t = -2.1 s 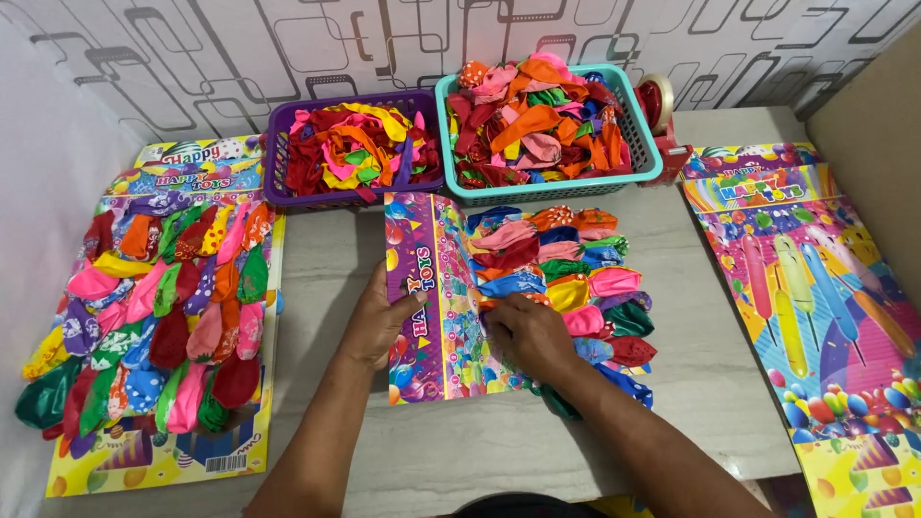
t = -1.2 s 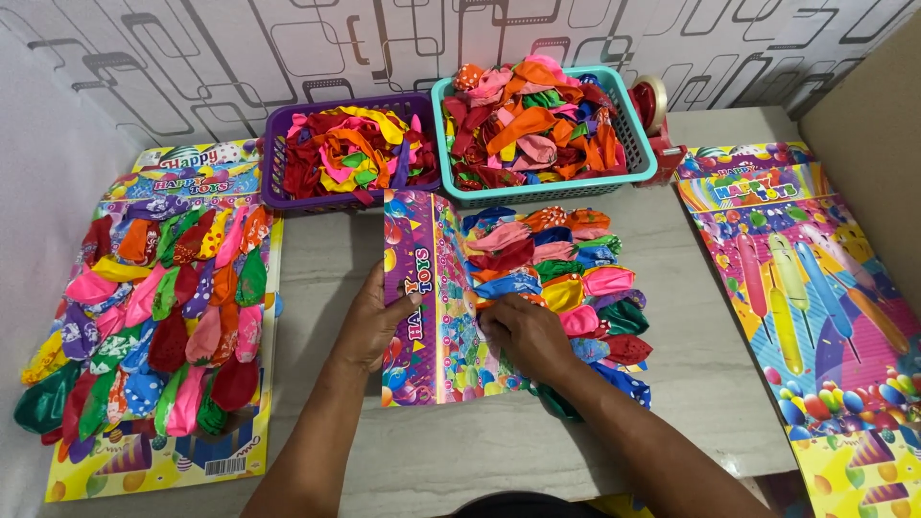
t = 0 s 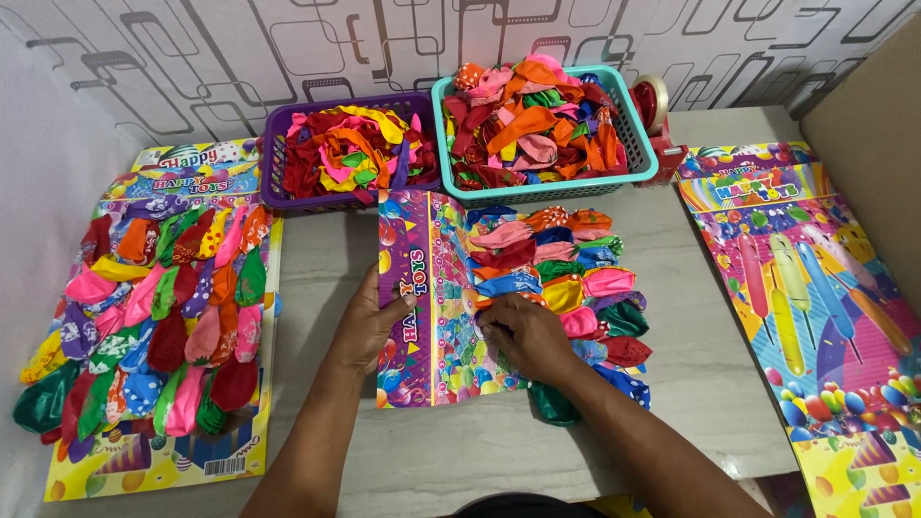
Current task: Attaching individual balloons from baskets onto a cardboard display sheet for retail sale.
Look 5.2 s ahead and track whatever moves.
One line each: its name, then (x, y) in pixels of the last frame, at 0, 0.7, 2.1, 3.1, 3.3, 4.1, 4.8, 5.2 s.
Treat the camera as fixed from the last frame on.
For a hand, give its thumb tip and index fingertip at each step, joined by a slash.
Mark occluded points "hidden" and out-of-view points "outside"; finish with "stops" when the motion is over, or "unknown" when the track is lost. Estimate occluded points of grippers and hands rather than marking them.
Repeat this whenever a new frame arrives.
dark blue balloon: (482, 309) (499, 330) (508, 317) (522, 319) stops
light pink balloon: (535, 148) (535, 148) (535, 148) (542, 155) (551, 186) (520, 292) (493, 313) (488, 325)
left hand: (416, 302)/(401, 256) (399, 310)/(385, 276) (448, 315)/(427, 273) (460, 291)/(445, 260) (443, 269)/(442, 257) (480, 302)/(485, 295) (483, 308)/(485, 286) (478, 319)/(479, 299)
right hand: (484, 325)/(479, 321) (511, 346)/(507, 321) (534, 303)/(538, 295) (554, 155)/(554, 148) (578, 161)/(569, 170) (546, 288)/(545, 280) (492, 325)/(499, 296) (496, 329)/(491, 304)

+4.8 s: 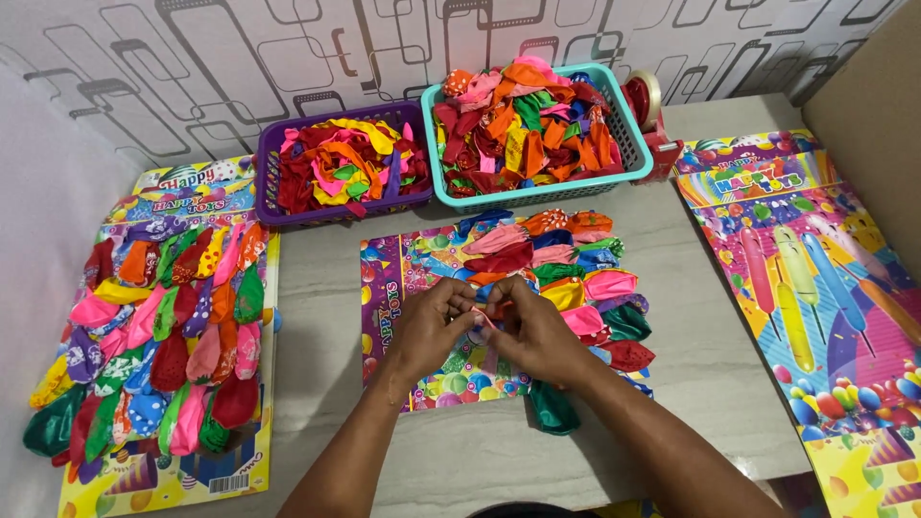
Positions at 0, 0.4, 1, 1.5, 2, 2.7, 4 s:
light pink balloon: (485, 322) (481, 334) (482, 330) (493, 351) (497, 351) hidden hidden
left hand: (476, 317)/(477, 295) (471, 328)/(471, 307) (468, 329)/(468, 309) (362, 302)/(360, 306) (355, 288)/(360, 299) (385, 321)/(373, 286) (388, 323)/(376, 286)
right hand: (485, 334)/(490, 304) (489, 337)/(483, 312) (503, 331)/(484, 312) (491, 342)/(488, 337) (493, 339)/(491, 335) (483, 347)/(476, 343) (480, 351)/(475, 341)

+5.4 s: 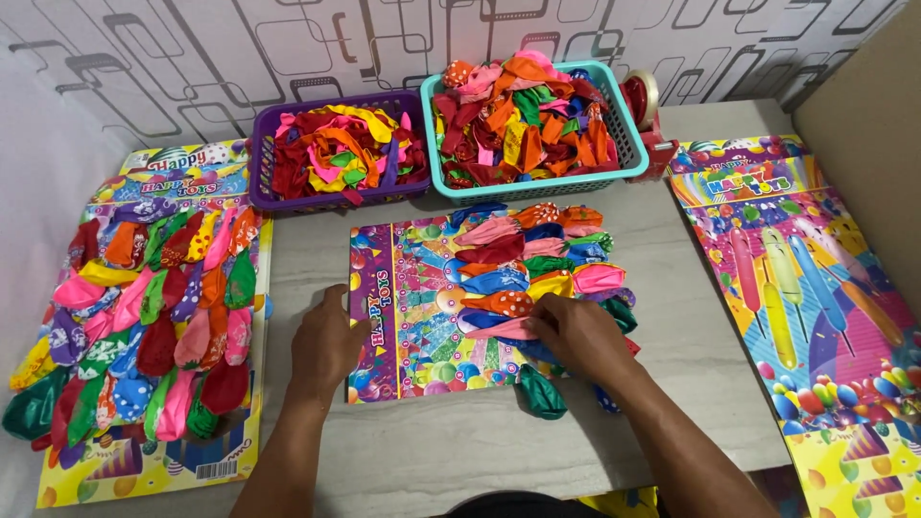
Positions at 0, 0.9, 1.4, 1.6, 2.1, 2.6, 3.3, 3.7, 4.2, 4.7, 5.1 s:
red balloon with white print: hidden hidden (500, 174) (500, 174) (493, 174) (498, 198) (490, 300) (508, 299) (500, 328) (497, 351) (493, 352)
left hand: (369, 324)/(348, 292) (453, 316)/(435, 280) (449, 312)/(434, 282) (448, 312)/(434, 281) (446, 311)/(433, 282) (444, 312)/(432, 284) (458, 303)/(460, 293) (475, 311)/(484, 299) (480, 324)/(474, 304) (465, 387)/(471, 334) (377, 300)/(356, 299)
right hand: (532, 323)/(532, 320) (521, 326)/(521, 317) (541, 188)/(532, 166) (548, 191)/(516, 155) (521, 200)/(498, 167) (503, 199)/(505, 187) (521, 298)/(508, 281) (507, 319)/(507, 279) (488, 338)/(485, 316) (486, 352)/(477, 346) (486, 347)/(478, 342)

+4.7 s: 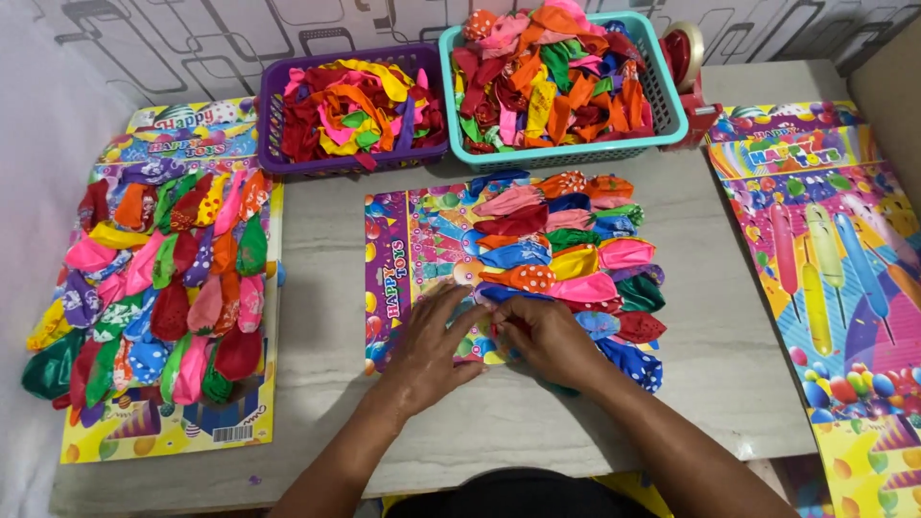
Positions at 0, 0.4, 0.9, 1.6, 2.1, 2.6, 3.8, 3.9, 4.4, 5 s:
red balloon with white print: (515, 328) (511, 330) (509, 329) hidden hidden hidden (494, 333) (501, 335) (517, 318) (527, 329)
left hand: (480, 363)/(488, 310) (391, 271)/(369, 269) (403, 302)/(396, 274) (401, 312)/(400, 280) (404, 314)/(405, 277) (403, 312)/(404, 275) (389, 311)/(389, 280) (386, 313)/(384, 284) (388, 309)/(377, 289) (440, 334)/(436, 304)
right hand: (503, 329)/(494, 322) (503, 324)/(495, 318) (495, 332)/(493, 317) (493, 334)/(486, 329) (497, 330)/(493, 323) (490, 334)/(491, 326) (482, 344)/(479, 311) (492, 345)/(484, 305) (551, 318)/(548, 298) (552, 373)/(567, 348)

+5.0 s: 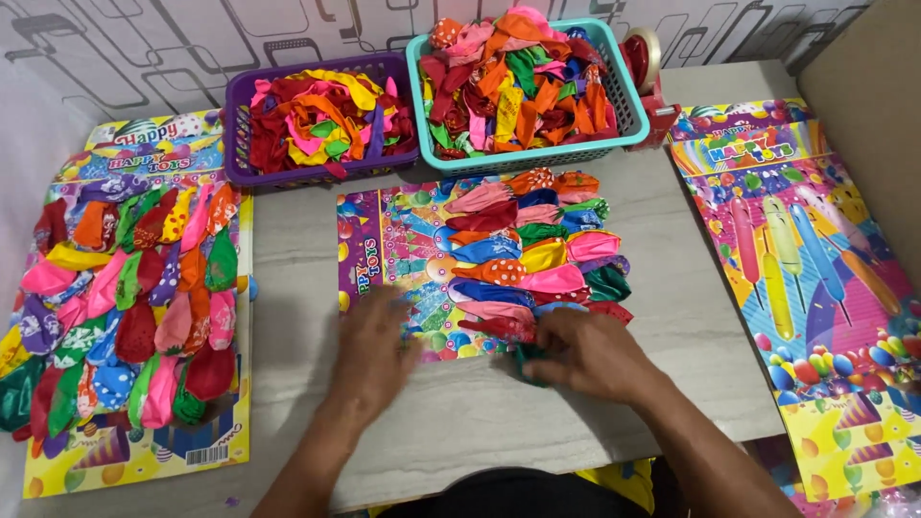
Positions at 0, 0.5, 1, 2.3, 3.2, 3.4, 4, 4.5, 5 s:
red balloon with white print: (502, 329) (517, 332) (518, 340) (505, 327) stops
yellow balloon: (508, 112) (508, 112) (508, 112) (508, 112) (508, 112) (504, 110) (492, 206) (467, 271) (473, 293)
dark green balloon: (531, 364) (543, 329) (544, 325) hidden (562, 319) stops
left hand: (416, 340)/(411, 310) (499, 343)/(494, 334) (505, 354)/(502, 337) (495, 351)/(492, 329) (455, 215)/(438, 172) (464, 218)/(445, 170) (444, 217)/(460, 200) (457, 271)/(465, 262) (470, 282)/(476, 269)
right hand: (528, 372)/(542, 346) (561, 334)/(555, 334) (554, 337)/(547, 328) (527, 342)/(532, 320) (522, 144)/(494, 117) (531, 144)/(498, 116) (545, 197)/(504, 172) (534, 269)/(513, 248) (479, 308)/(481, 246)

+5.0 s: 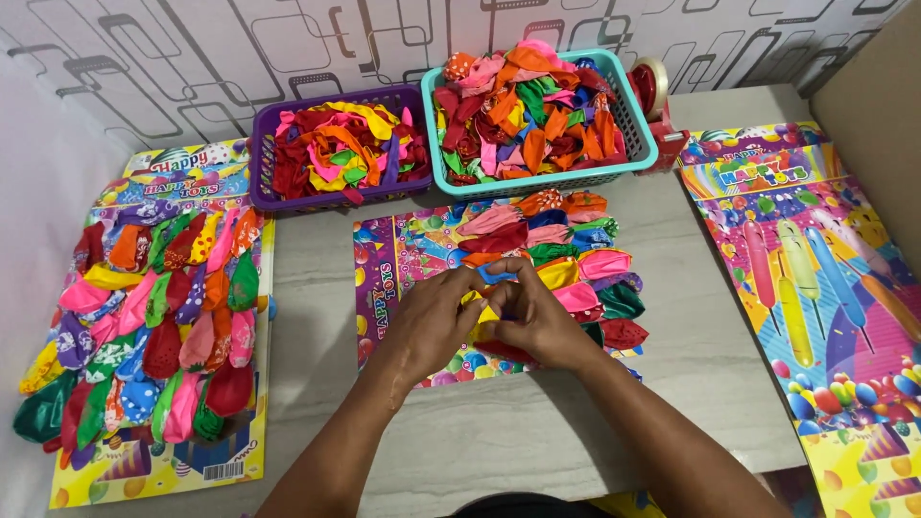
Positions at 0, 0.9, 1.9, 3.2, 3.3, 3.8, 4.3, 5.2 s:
yellow balloon: (482, 317) (480, 367) (482, 373) (474, 365) (475, 366) (479, 368) (504, 372) (517, 372)
left hand: (479, 306)/(485, 294) (455, 381)/(460, 342) (456, 371)/(459, 352) (466, 368)/(465, 364) (466, 369)/(465, 365) (465, 371)/(467, 364) (461, 378)/(464, 368) (467, 383)/(462, 372)
right hand: (488, 331)/(490, 271) (480, 365)/(474, 357) (481, 368)/(475, 362) (476, 367)/(473, 354) (479, 368)/(473, 354) (483, 367)/(476, 355) (513, 378)/(495, 354) (525, 361)/(544, 340)

